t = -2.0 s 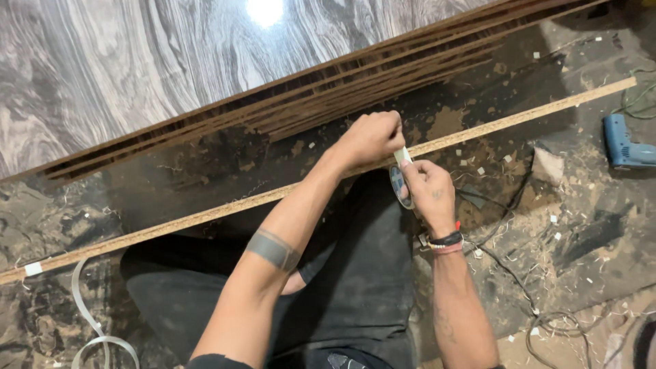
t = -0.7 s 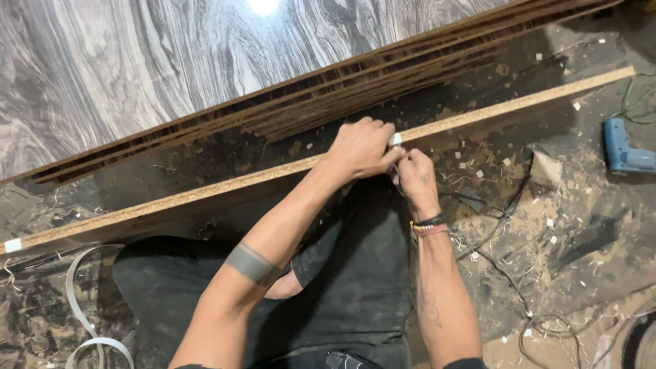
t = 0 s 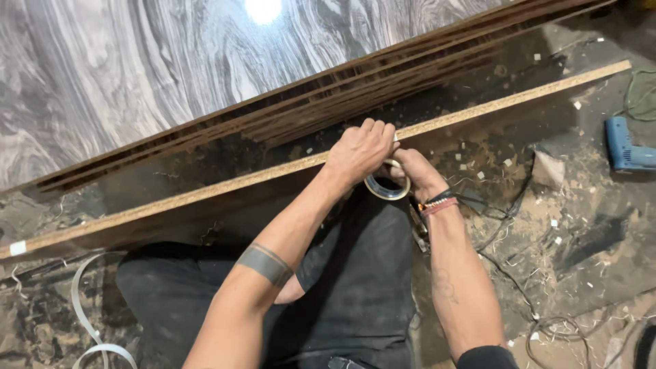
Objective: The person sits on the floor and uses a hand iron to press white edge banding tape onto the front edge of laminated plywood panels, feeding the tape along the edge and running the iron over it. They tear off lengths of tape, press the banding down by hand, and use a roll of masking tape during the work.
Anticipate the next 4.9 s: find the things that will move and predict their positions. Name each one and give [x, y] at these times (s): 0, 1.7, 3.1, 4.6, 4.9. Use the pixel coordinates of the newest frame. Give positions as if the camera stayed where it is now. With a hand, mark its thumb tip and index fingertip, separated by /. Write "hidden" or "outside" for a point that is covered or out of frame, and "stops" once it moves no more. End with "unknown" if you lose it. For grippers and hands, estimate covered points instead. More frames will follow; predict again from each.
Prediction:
long white edge banding strip: [79, 302] [16, 318] [177, 262] [193, 219] [256, 201]
left hand: [397, 144]/[384, 139] [104, 297]/[94, 272] [101, 309]/[92, 287] [14, 271]/[18, 259] [120, 236]/[118, 201]
right hand: [380, 142]/[381, 155] [319, 255]/[321, 248] [280, 230]/[272, 211] [413, 157]/[403, 140] [420, 156]/[410, 138]

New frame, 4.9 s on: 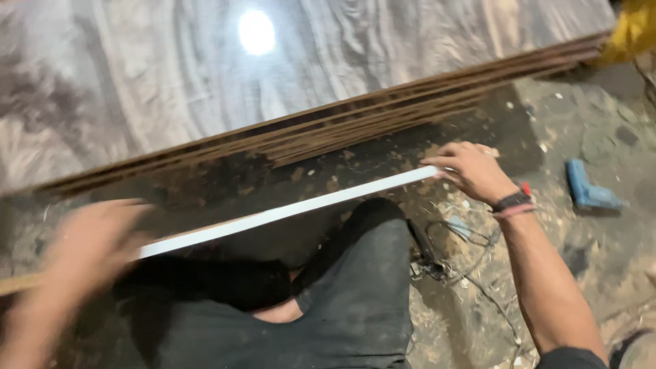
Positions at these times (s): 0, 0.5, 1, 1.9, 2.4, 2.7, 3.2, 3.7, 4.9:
long white edge banding strip: [287, 211] [335, 196] [372, 192] [358, 193] [350, 191] [340, 197] [340, 195] [321, 205] [244, 245]
metal hand iron with black handle: [425, 255] [425, 255] [419, 236] [535, 179] [508, 159] [474, 162] [508, 149] [455, 164] [365, 180]
left hand: [147, 238]/[149, 203] [440, 175]/[446, 169] [462, 171]/[465, 165] [455, 170]/[461, 162] [449, 165]/[457, 158] [439, 172]/[437, 166] [421, 173]/[423, 166] [409, 176]/[407, 175] [315, 199]/[311, 191]
right hand: [435, 179]/[425, 163] [457, 171]/[466, 140] [424, 229]/[428, 224] [579, 145]/[571, 164] [525, 111]/[538, 128] [482, 120]/[497, 128] [519, 101]/[533, 112] [459, 124]/[478, 133] [346, 144]/[372, 148]

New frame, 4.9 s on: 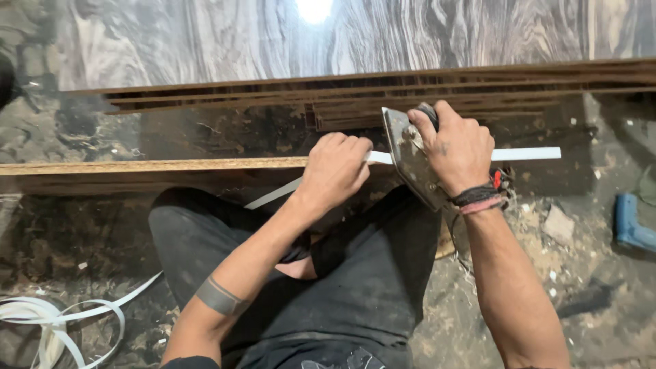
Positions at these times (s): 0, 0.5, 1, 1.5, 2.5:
long white edge banding strip: [287, 190] [284, 154] [261, 158] [280, 168] [301, 167]
left hand: [365, 162]/[363, 153] [244, 142]/[230, 138] [24, 147]/[3, 118] [383, 168]/[378, 161] [381, 171]/[377, 158]
right hand: [412, 112]/[435, 123] [412, 107]/[435, 115] [409, 102]/[434, 112] [418, 119]/[442, 127] [405, 131]/[426, 131]

